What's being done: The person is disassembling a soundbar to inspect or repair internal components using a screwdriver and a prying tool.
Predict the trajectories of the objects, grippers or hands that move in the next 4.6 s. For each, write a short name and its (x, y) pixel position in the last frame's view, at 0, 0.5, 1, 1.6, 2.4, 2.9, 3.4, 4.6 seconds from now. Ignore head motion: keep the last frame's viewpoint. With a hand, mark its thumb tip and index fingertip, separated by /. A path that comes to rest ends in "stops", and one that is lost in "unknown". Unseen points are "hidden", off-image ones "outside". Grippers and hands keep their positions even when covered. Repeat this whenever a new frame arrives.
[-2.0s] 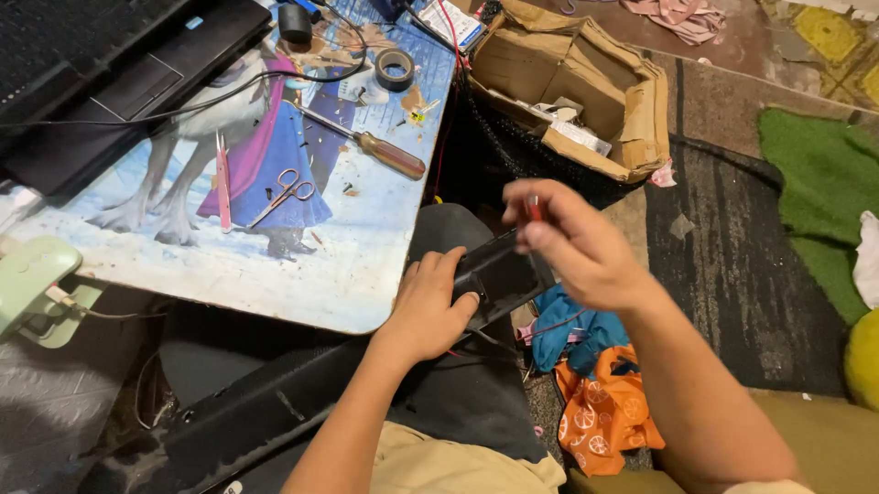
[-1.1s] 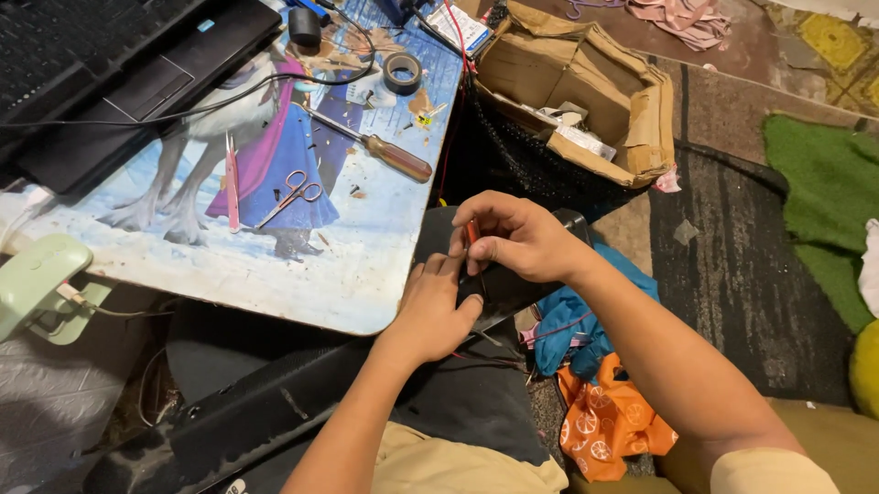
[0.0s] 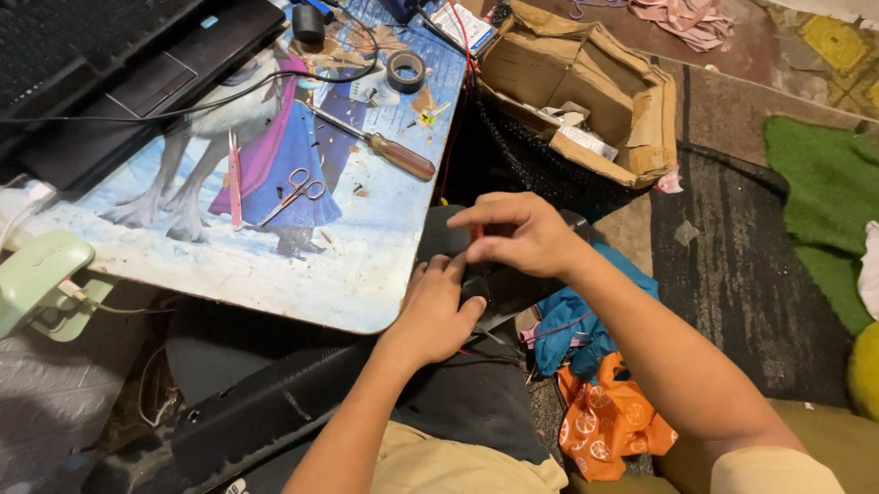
right hand: (466, 251)/(449, 222) (461, 239)/(432, 228) (448, 243)/(429, 229) (462, 239)/(435, 222) (471, 245)/(447, 229) (470, 242)/(448, 224) (467, 236)/(430, 227) (465, 254)/(439, 235)

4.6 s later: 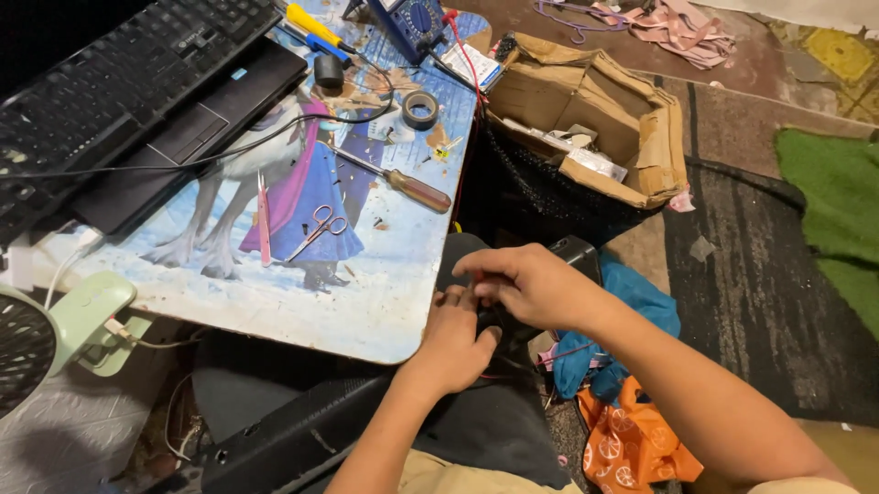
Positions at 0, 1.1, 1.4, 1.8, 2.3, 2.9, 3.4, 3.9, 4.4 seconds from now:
small red-handled screwdriver: hidden (478, 246) (357, 256) (356, 248) stops
large brown-handled screwdriver: (389, 176) (389, 176) (389, 176) (389, 176) (444, 147) (492, 275) (481, 278) (477, 278) (464, 254)
left hand: (496, 330)/(487, 299) (506, 331)/(473, 281) (494, 313)/(467, 267) (498, 325)/(466, 273) (505, 339)/(463, 272) (511, 344)/(476, 282) (512, 346)/(475, 283) (503, 338)/(470, 279) (505, 340)/(472, 283)
right hand: (480, 283)/(454, 266) (472, 252)/(451, 220) (357, 267)/(362, 257) (404, 204)/(415, 175) (475, 155)/(488, 123) (488, 252)/(471, 220) (480, 248)/(443, 214) (467, 251)/(442, 231) (470, 253)/(443, 221)

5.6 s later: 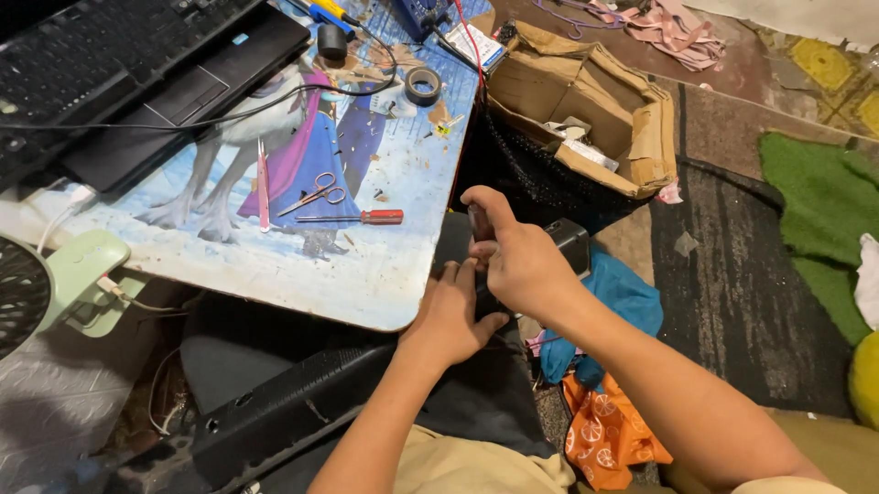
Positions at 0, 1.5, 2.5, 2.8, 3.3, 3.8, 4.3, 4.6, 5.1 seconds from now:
long black soundbar: (357, 377) (363, 369) (508, 357) (545, 386) (525, 389) (515, 376) (495, 380) (428, 401) (465, 397)
large brown-handled screwdriver: (479, 233) (617, 172) (655, 319) (681, 366) (616, 375) (599, 365) (595, 339) (582, 348) (585, 348)
left hand: (503, 316)/(468, 261) (504, 313)/(471, 263) (523, 382)/(507, 318) (577, 426)/(529, 345) (533, 439)/(513, 360) (535, 415)/(509, 348) (493, 446)/(486, 356) (344, 367)/(344, 351) (336, 296)/(349, 281)
right hand: (505, 246)/(465, 200) (629, 145)/(624, 100) (630, 340)/(616, 282) (654, 402)/(628, 336) (595, 402)/(575, 351) (576, 390)/(565, 341) (573, 376)/(551, 326) (564, 378)/(538, 333) (566, 379)/(539, 342)

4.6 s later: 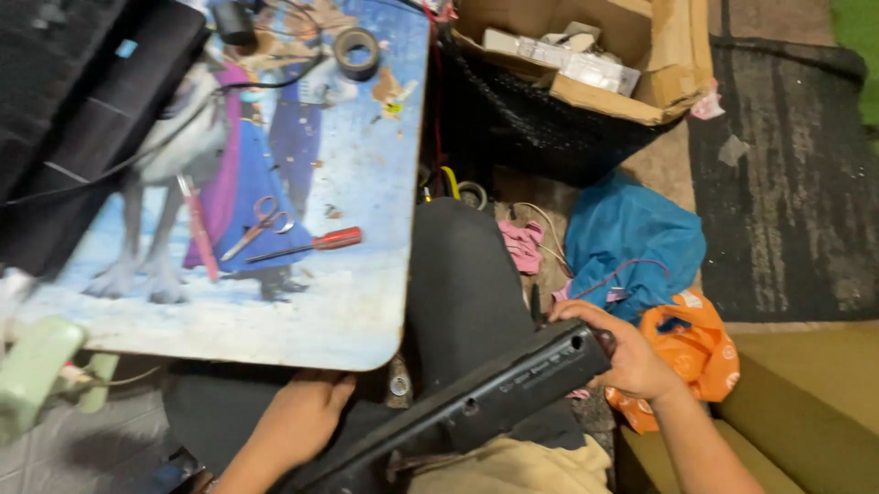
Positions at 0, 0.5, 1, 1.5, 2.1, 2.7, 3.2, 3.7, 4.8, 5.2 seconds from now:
long black soundbar: (439, 419) (481, 402) (564, 374) (559, 366) (450, 395) (508, 349) (524, 325) (548, 311) (559, 293) (553, 301)
large brown-handled screwdriver: (604, 342) (611, 343) (647, 354) (636, 346) (598, 321) (606, 309) (600, 306) stops
green lighter with light: hidden hidden hidden hidden hidden (476, 375) (514, 353) (562, 336) (607, 338) (626, 339)
left hand: (354, 381)/(355, 360) (346, 288)/(357, 268) (350, 294)/(359, 276) (357, 339)/(363, 320) (336, 381)/(339, 358) (466, 383)/(480, 362) (517, 368)/(524, 337) (562, 351)/(552, 318) (580, 336)/(569, 329) (623, 355)/(629, 321)
right hand: (585, 381)/(554, 322) (588, 381)/(558, 328) (617, 359)/(598, 323) (594, 370)/(588, 315) (572, 359)/(542, 294) (580, 340)/(552, 277) (581, 338)/(548, 272) (586, 339)/(555, 270) (559, 318)/(549, 269) (570, 319)/(548, 270)

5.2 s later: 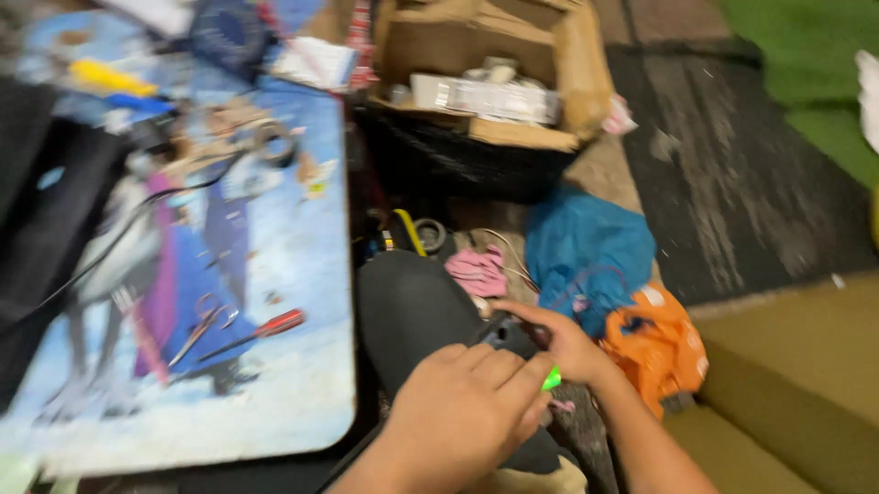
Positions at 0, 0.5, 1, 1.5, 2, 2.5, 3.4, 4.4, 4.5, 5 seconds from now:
long black soundbar: (501, 336) (355, 464) (337, 483) (349, 464) stops
large brown-handled screwdriver: (538, 333) (520, 297) (411, 238) (303, 269) (307, 256) (551, 298) (542, 299) (533, 334) (533, 332) (530, 326)
green lighter with light: (549, 379) (452, 339) (455, 342) (469, 341) (465, 337) (471, 331) (462, 322) stops
left hand: (549, 395)/(550, 361) (452, 355)/(456, 316) (463, 357)/(459, 311) (474, 353)/(477, 318) (472, 348)/(470, 321) (487, 355)/(471, 313) (479, 344)/(463, 303) stops
right hand: (519, 352)/(492, 307) (499, 323)/(479, 270) (391, 252)/(384, 234) (303, 277)/(280, 275) (318, 262)/(295, 263) (526, 297)/(517, 287) (514, 293)/(512, 292) (550, 338)/(587, 307) (548, 334)/(585, 303) (544, 331)/(579, 297)

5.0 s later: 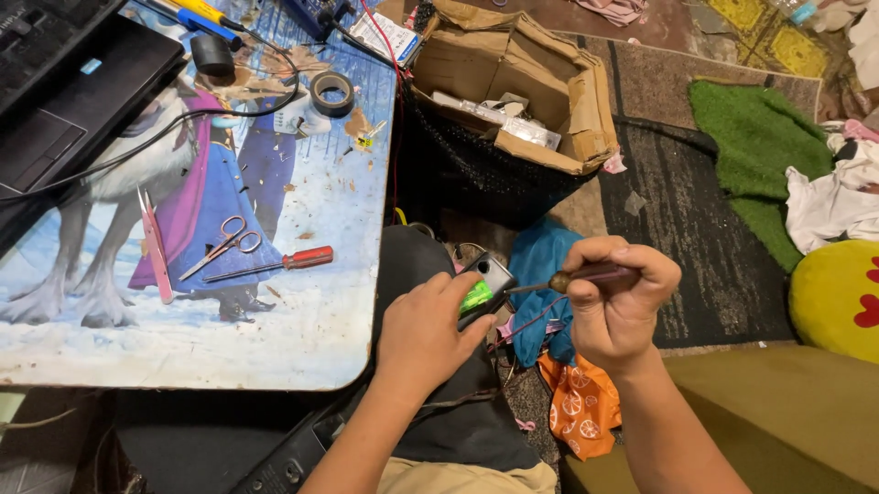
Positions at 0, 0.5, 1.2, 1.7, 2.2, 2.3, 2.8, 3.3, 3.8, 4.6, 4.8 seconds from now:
large brown-handled screwdriver: (562, 281) (531, 286) (527, 289) (527, 297) stops
green lighter with light: (475, 295) (476, 295) (477, 295) (476, 293) (459, 279) stops
left hand: (489, 321)/(478, 276) (490, 323)/(478, 277) (485, 334)/(475, 281) (490, 339)/(474, 279) (487, 324)/(445, 278) stops
right hand: (577, 285)/(611, 259) (508, 301)/(530, 259) (528, 307)/(519, 278) (531, 314)/(521, 281) (551, 307)/(529, 276) (531, 311)/(528, 281) (539, 308)/(527, 273) (544, 321)/(532, 271) (529, 309)/(537, 277) (547, 314)/(518, 288) (524, 309)/(530, 277)

